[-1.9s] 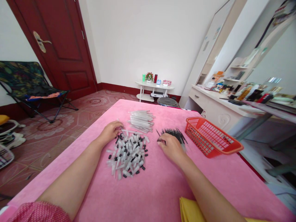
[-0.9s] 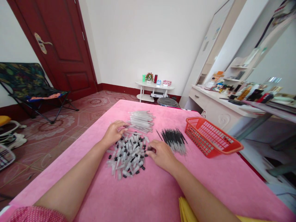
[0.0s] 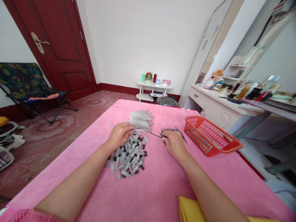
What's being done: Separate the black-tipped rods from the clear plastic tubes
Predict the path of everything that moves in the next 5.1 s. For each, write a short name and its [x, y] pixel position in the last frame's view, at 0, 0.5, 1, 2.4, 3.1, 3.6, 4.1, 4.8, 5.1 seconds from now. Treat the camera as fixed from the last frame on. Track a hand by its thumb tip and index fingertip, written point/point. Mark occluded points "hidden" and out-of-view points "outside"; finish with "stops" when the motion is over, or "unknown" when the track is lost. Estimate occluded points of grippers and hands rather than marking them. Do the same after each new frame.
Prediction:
clear plastic pen tube: [136, 130] [138, 132] [134, 126] [141, 133] [141, 136] stops
black pen refill rod: [156, 134] [154, 136] [137, 125] hidden hidden hidden hidden hidden hidden
left hand: [132, 132]/[136, 130] [133, 134]/[139, 132] [133, 128]/[136, 126] [138, 135]/[143, 133] [140, 137]/[145, 135] [140, 138]/[146, 136] stops
right hand: [164, 138]/[163, 139] [162, 138]/[160, 139] [166, 134]/[163, 134] [158, 136]/[157, 134] [156, 139]/[155, 137] [157, 136]/[156, 143] [155, 139]/[155, 142] [156, 138]/[156, 144] [156, 137]/[157, 146]

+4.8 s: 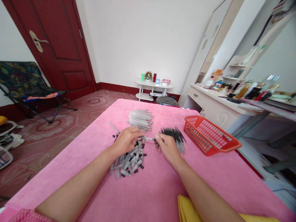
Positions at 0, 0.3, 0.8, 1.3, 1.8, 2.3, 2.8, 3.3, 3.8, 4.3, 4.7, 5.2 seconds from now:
clear plastic pen tube: [141, 137] [141, 137] [141, 136] [127, 120] [130, 126] [133, 126] [137, 131] [139, 134] [140, 135] [139, 131] [140, 135] [162, 124]
small black end plug: [154, 139] [154, 139] [154, 139] [117, 112] [118, 118] [122, 120] [125, 125] [126, 131] [127, 130] [125, 124] [127, 127] [152, 114]
clear pen cap: hidden hidden hidden [146, 138] [146, 138] [153, 138] [151, 137] [152, 136] [153, 139] [151, 137] [153, 143] [171, 132]
left hand: [139, 137]/[146, 136] [139, 138]/[146, 137] [140, 138]/[146, 136] [132, 123]/[129, 119] [132, 124]/[130, 123] [137, 127]/[135, 125] [141, 130]/[138, 129] [145, 134]/[140, 133] [147, 137]/[140, 134] [144, 132]/[139, 131] [145, 137]/[139, 133] [134, 125]/[136, 126]
right hand: [155, 137]/[155, 144] [155, 137]/[156, 146] [155, 139]/[154, 141] [152, 146]/[149, 143] [151, 146]/[146, 141] [153, 140]/[152, 135] [153, 140]/[151, 136] [155, 138]/[151, 137] [155, 138]/[152, 137] [152, 137]/[151, 138] [152, 140]/[153, 149] [167, 130]/[167, 135]

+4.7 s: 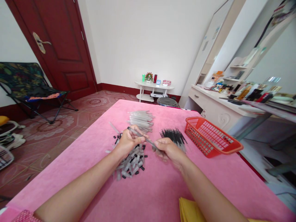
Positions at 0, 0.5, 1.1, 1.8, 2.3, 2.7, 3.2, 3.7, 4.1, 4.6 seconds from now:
clear plastic pen tube: [142, 136] [163, 125] hidden hidden hidden hidden hidden hidden hidden hidden
small black end plug: [129, 128] [153, 115] hidden hidden hidden hidden hidden hidden hidden hidden
clear pen cap: [154, 145] [172, 134] hidden hidden hidden hidden hidden hidden hidden hidden
clear plastic pen tube: hidden hidden hidden [129, 126] [138, 129] [140, 130] [142, 136] [136, 129] [140, 133] [142, 135]
small black end plug: hidden hidden hidden hidden hidden hidden hidden hidden [152, 146] [158, 139]
left hand: [146, 138]/[140, 134] [135, 126]/[137, 127] [115, 130]/[120, 128] [131, 123]/[130, 120] [135, 130]/[140, 127] [134, 133]/[142, 129] [138, 136]/[146, 133] [133, 130]/[138, 127] [136, 135]/[144, 131] [139, 138]/[149, 135]
right hand: [153, 141]/[154, 150] [168, 131]/[168, 136] [195, 125]/[196, 123] [165, 146]/[167, 145] [167, 136]/[163, 136] [167, 136]/[164, 136] [160, 136]/[159, 134] [147, 158]/[145, 156] [154, 149]/[148, 145] [157, 140]/[157, 138]

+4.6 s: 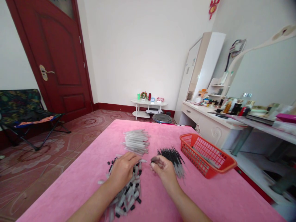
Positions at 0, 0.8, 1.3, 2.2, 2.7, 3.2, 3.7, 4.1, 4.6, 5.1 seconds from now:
clear plastic pen tube: [137, 160] [136, 162] [136, 163] [135, 163] [135, 163] [135, 164] [137, 164] [136, 165] [130, 148] [128, 153]
small black end plug: [152, 163] [150, 165] [150, 166] [149, 166] [149, 166] [149, 167] [149, 167] [150, 167] [122, 143] [117, 144]
left hand: [133, 163]/[144, 159] [137, 167]/[147, 162] [138, 168]/[148, 165] [137, 167]/[147, 163] [137, 168]/[147, 164] [138, 168]/[147, 165] [137, 167]/[146, 164] [138, 167]/[146, 165] [130, 150]/[128, 147] [127, 149]/[124, 147]
right hand: [152, 164]/[152, 162] [151, 166]/[151, 164] [151, 162]/[151, 172] [150, 165]/[151, 171] [150, 165]/[151, 172] [150, 165]/[152, 174] [152, 160]/[152, 172] [149, 164]/[151, 174] [159, 163]/[158, 164] [153, 171]/[143, 162]

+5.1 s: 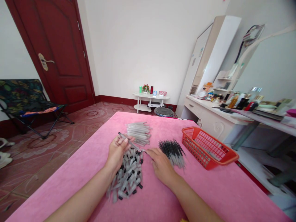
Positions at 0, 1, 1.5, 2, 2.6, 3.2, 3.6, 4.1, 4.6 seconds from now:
clear plastic pen tube: [130, 142] [131, 143] [134, 144] [136, 146] [139, 149] [143, 151] [194, 131] hidden hidden
small black end plug: [119, 133] [119, 135] [121, 137] [124, 140] [124, 144] [135, 143] [188, 120] hidden hidden
clear pen cap: hidden [150, 149] [148, 154] [150, 153] [152, 152] [150, 159] hidden hidden hidden
left hand: [129, 138]/[127, 137] [130, 139]/[127, 138] [132, 141]/[130, 140] [135, 143]/[133, 141] [138, 147]/[136, 146] [145, 151]/[145, 148] [127, 137]/[127, 135] [123, 144]/[127, 142] [125, 147]/[130, 145]
right hand: [155, 161]/[145, 152] [151, 153]/[147, 146] [150, 156]/[145, 152] [149, 155]/[149, 151] [153, 155]/[150, 155] [150, 161]/[150, 165] [194, 135]/[194, 132] [175, 140]/[173, 140] [160, 153]/[156, 152]

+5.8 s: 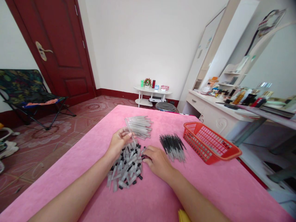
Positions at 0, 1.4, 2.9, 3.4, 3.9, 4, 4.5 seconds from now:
clear plastic pen tube: [131, 134] [138, 137] [143, 142] [141, 139] [134, 128] [131, 127] [130, 128]
black pen refill rod: hidden hidden [158, 142] [152, 137] hidden hidden hidden
left hand: [133, 133]/[132, 131] [136, 141]/[140, 136] [134, 144]/[142, 141] [137, 142]/[143, 139] [134, 135]/[134, 130] [134, 134]/[133, 128] [135, 134]/[125, 120]
right hand: [144, 160]/[143, 157] [169, 147]/[168, 148] [166, 141]/[163, 142] [166, 135]/[163, 134] [151, 155]/[147, 151] [145, 158]/[143, 154] [145, 160]/[143, 157]

